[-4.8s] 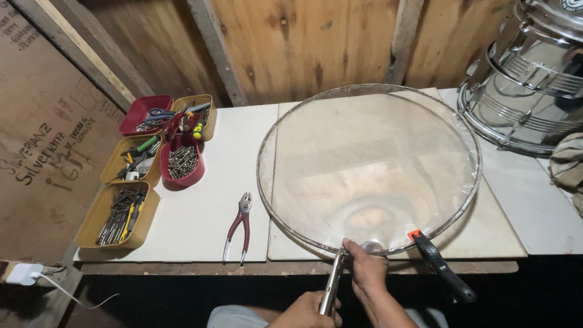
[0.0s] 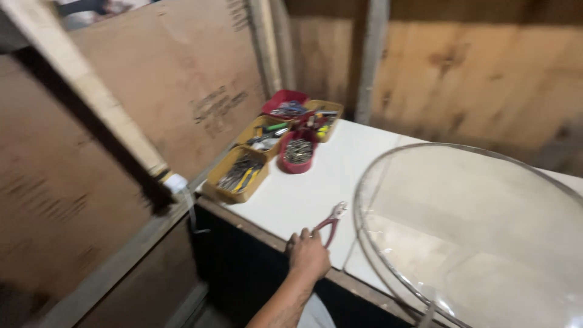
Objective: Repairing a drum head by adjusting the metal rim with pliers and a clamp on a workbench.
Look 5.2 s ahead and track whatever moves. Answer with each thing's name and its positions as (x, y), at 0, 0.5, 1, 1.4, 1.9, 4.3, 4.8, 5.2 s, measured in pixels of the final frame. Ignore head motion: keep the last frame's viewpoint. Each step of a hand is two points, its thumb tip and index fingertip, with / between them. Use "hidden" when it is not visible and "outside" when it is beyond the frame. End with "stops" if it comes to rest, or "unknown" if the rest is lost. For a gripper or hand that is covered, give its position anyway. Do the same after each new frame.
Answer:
red-handled pliers: (328, 225) (326, 238) (331, 289) (370, 318) (374, 320) hidden (370, 326) (370, 324)
clear drum head with metal rim: hidden hidden (491, 251) (490, 252) (481, 252) (476, 254) (479, 256) (479, 258)
left hand: (327, 252)/(316, 233) (321, 252)/(323, 256) (325, 323)/(338, 319) outside/(368, 323) outside unknown

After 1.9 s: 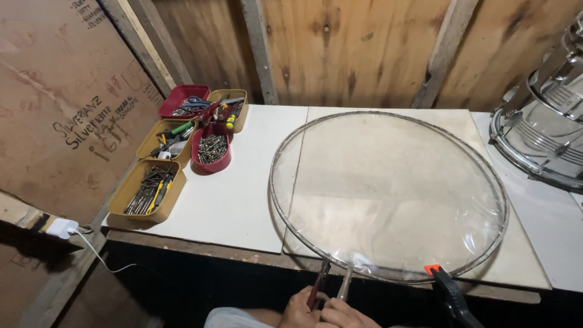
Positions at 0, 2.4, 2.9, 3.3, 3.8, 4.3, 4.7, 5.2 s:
red-handled pliers: (319, 286) hidden (314, 295) (313, 293) (313, 294) (316, 295) (321, 296) (327, 298)
right hand: (320, 324)/outside (322, 314)/(321, 324) unknown

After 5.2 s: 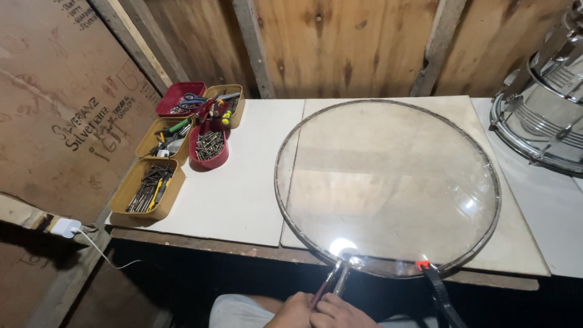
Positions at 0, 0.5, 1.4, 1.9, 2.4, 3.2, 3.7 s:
red-handled pliers: (323, 288) (319, 286) (258, 226) (257, 213) stops
silver locking pliers: (340, 285) (342, 285) (333, 262) (330, 252) (307, 264) (322, 272) (338, 276)
clear drum head with metal rim: (387, 187) (389, 188) (386, 178) (376, 171) (372, 169) (374, 166) (377, 167)
left hand: (321, 308)/(321, 317) (312, 311)/(318, 312) (258, 242)/(255, 244) (302, 262)/(308, 265) (308, 259)/(316, 274) (326, 308)/(329, 283) (338, 312)/(344, 286)
right hand: (310, 326)/(316, 326) (312, 323)/outside (300, 304)/(312, 305) (294, 304)/(278, 287) (370, 252)/(366, 254) (353, 234)/(358, 245) (356, 233)/(364, 245)

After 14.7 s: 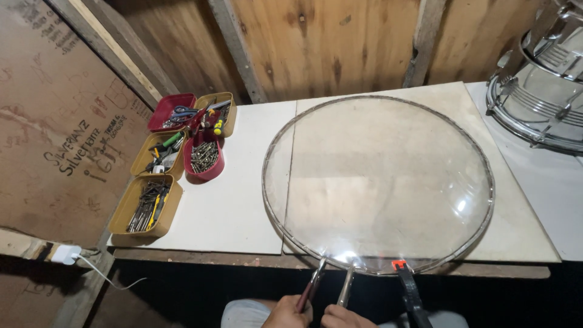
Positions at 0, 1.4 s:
left hand: (304, 311)/(304, 316) (315, 321)/(324, 313)

